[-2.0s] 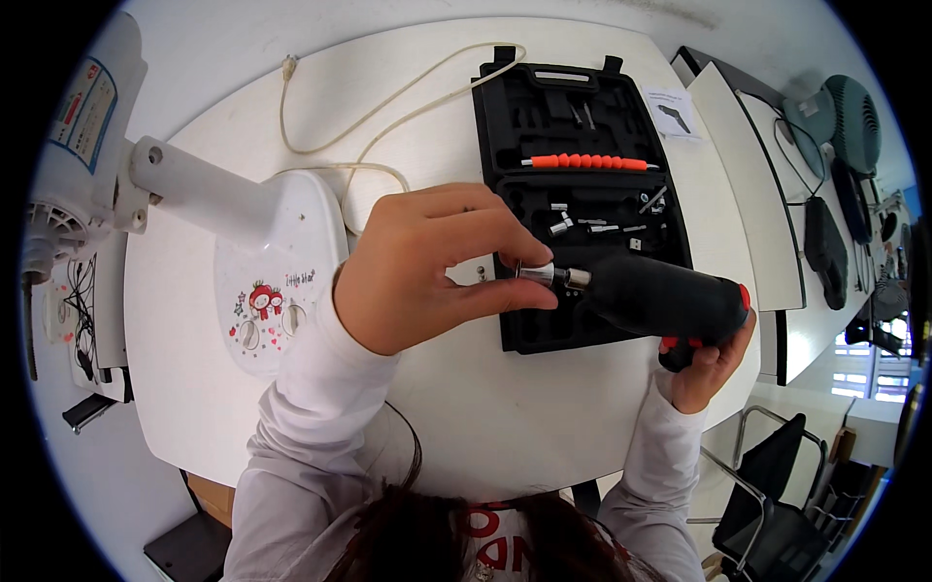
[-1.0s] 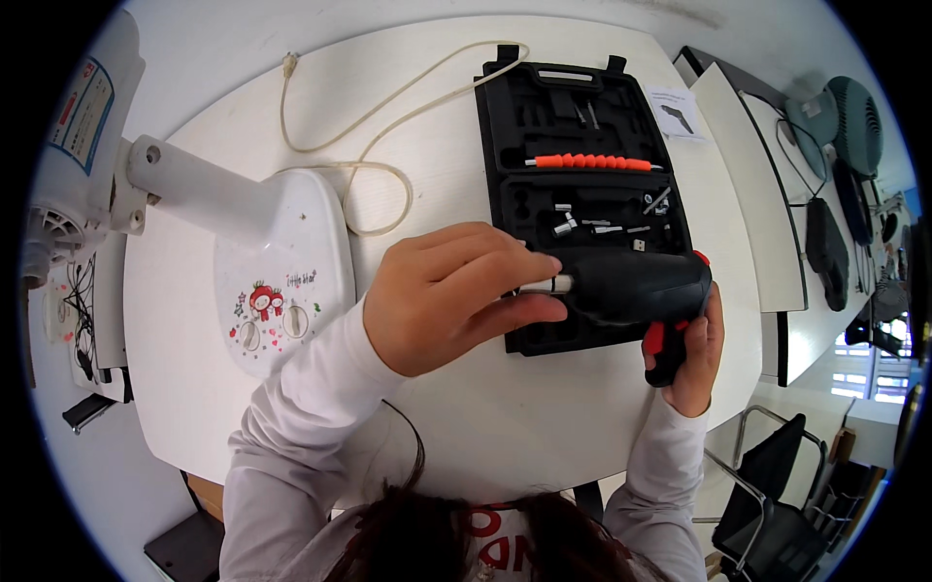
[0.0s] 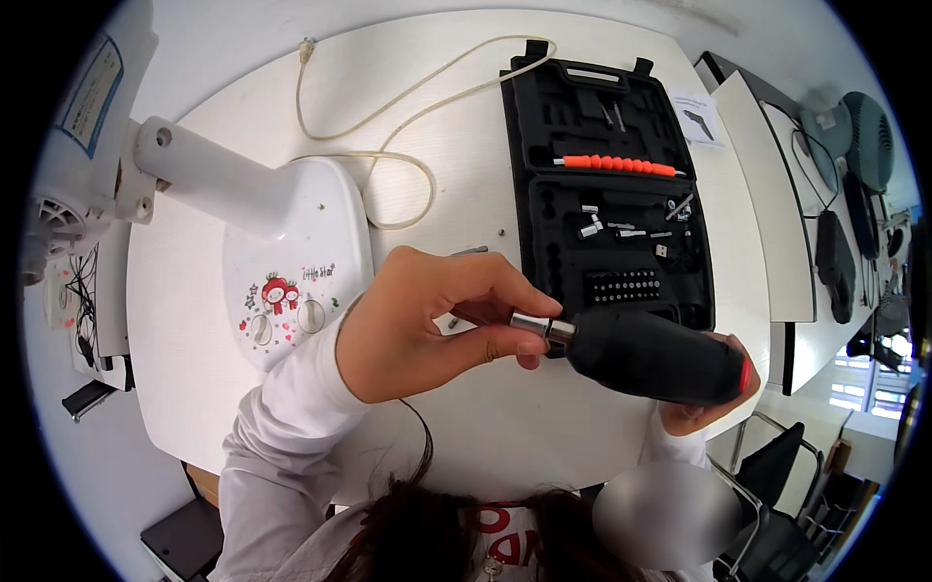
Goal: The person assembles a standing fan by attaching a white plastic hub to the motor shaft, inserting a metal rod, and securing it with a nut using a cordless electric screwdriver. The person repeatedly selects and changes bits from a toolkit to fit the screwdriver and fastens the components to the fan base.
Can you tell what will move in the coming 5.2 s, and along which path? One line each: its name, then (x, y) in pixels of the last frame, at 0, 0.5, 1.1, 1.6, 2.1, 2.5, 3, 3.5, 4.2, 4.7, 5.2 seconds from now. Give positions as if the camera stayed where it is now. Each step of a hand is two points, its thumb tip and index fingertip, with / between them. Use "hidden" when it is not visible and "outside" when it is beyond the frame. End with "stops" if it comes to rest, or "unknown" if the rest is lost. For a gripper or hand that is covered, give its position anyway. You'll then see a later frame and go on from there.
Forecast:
black and red cordless screwdriver: (658, 358) (622, 354) (624, 343) (609, 359) (597, 368) (595, 362) (641, 351) (691, 386) (530, 429) (487, 470) (484, 463)
chrome hex socket: (530, 323) (487, 308) (447, 311) (463, 331) (464, 341) (457, 328) (533, 304) (661, 323) (455, 412) (371, 444) (367, 441)
bolt with white plastic wing knob: hidden hidden hidden (424, 337) (424, 337) (424, 337) (424, 337) (459, 293) (313, 443) (304, 480) (315, 470)
left hand: (526, 350)/(543, 316) (480, 336)/(500, 301) (445, 346)/(457, 302) (467, 362)/(460, 319) (472, 374)/(464, 339) (480, 365)/(485, 292) (457, 328)/(446, 230) (471, 314)/(471, 286) (325, 452)/(337, 408) (316, 476)/(305, 463) (317, 468)/(310, 455)
right hand: (679, 406)/(721, 324) (626, 414)/(648, 327) (649, 408)/(644, 320) (624, 408)/(635, 333) (643, 438)/(622, 333) (641, 431)/(609, 334) (689, 411)/(627, 334) (716, 424)/(695, 363) (606, 431)/(534, 406) (572, 509)/(545, 420) (561, 498)/(544, 405)

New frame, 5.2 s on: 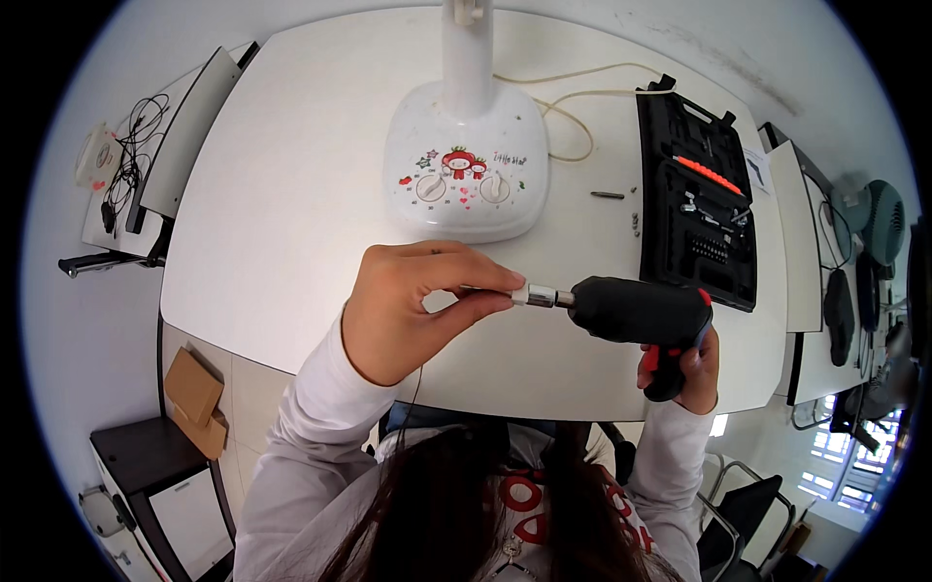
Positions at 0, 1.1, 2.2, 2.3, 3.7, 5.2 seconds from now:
chrome hex socket: (540, 295) (576, 275) (589, 270) stops
bolt with white plastic wing knob: (513, 294) (533, 269) (549, 268) (550, 269) (523, 0) outside
left hand: (492, 307)/(513, 277) (569, 289)/(573, 265) (552, 294)/(565, 230) (547, 298)/(563, 236) (371, 35)/(363, 13) (409, 41)/(404, 25)
right hand: (694, 357)/(660, 309) (676, 335)/(658, 314) (675, 338)/(694, 308) (678, 340)/(699, 308) (540, 10)/(532, 10) (528, 11)/(519, 7)

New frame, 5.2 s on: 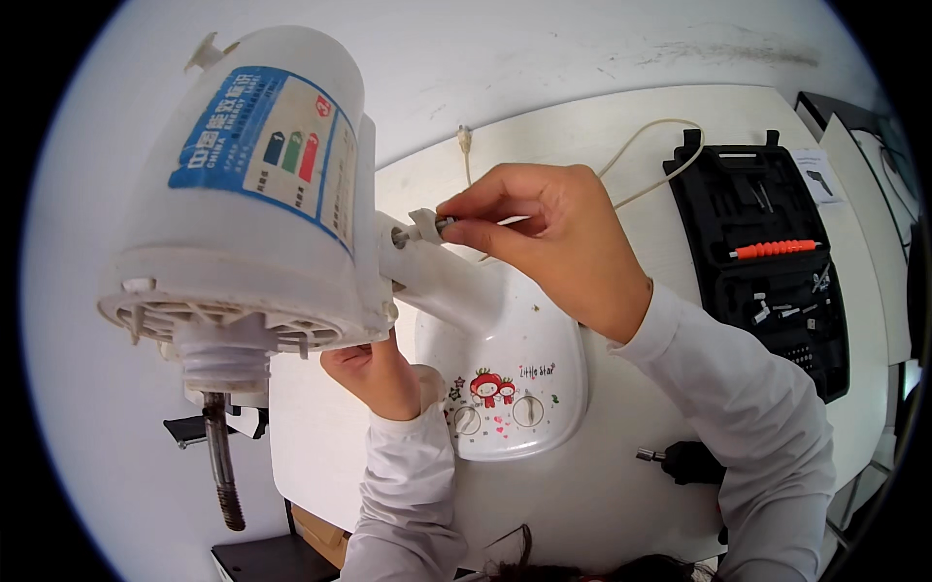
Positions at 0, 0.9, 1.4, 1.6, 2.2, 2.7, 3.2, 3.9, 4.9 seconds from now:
black and red cordless screwdriver: (693, 463) (693, 463) (693, 463) (693, 463) (693, 463) (716, 454) (722, 457) (778, 413) (641, 184)
chrome hex socket: (645, 454) (645, 454) (645, 454) (645, 454) (645, 454) (638, 440) (642, 443) (724, 357) (493, 184)
bolt with white plastic wing knob: (425, 226) (443, 213) (438, 207) (419, 203) (408, 202) (409, 198) (405, 199) (404, 204) hidden
left hand: (369, 304)/(359, 277) (453, 265)/(488, 237) (417, 227)/(445, 200) (415, 223)/(434, 202) (402, 230)/(412, 207) (398, 224)/(409, 196) (398, 225)/(406, 206) (398, 231)/(406, 210) (417, 231)/(435, 211)
right hand: (460, 228)/(450, 217) (461, 219)/(455, 204) (462, 218)/(463, 197) (483, 253)/(458, 206) (746, 493)/(783, 448) (717, 497)/(748, 464) (741, 491)/(739, 460) (799, 461)/(782, 426) (715, 231)/(678, 188)

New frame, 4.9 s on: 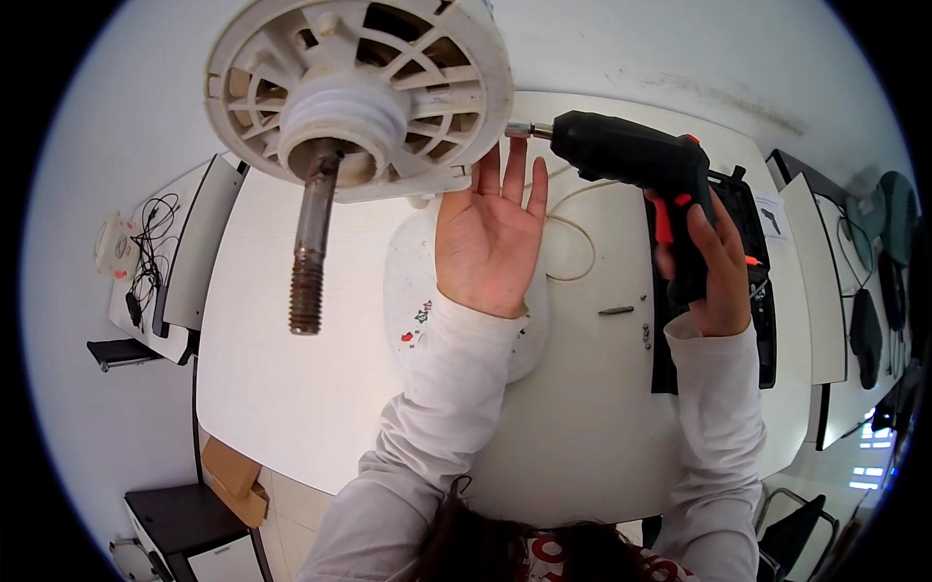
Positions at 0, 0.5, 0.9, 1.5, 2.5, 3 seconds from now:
black and red cordless screwdriver: (641, 160) (632, 149) (625, 150) (626, 144) stops
left hand: (458, 139)/(472, 131) (461, 142)/(477, 133) (462, 146)/(478, 133) (417, 274)/(408, 252) (412, 260)/(418, 226) (412, 264)/(418, 226)
right hand: (694, 202)/(667, 173) (692, 186)/(657, 159) (687, 184)/(654, 144) (690, 173)/(653, 138) stops

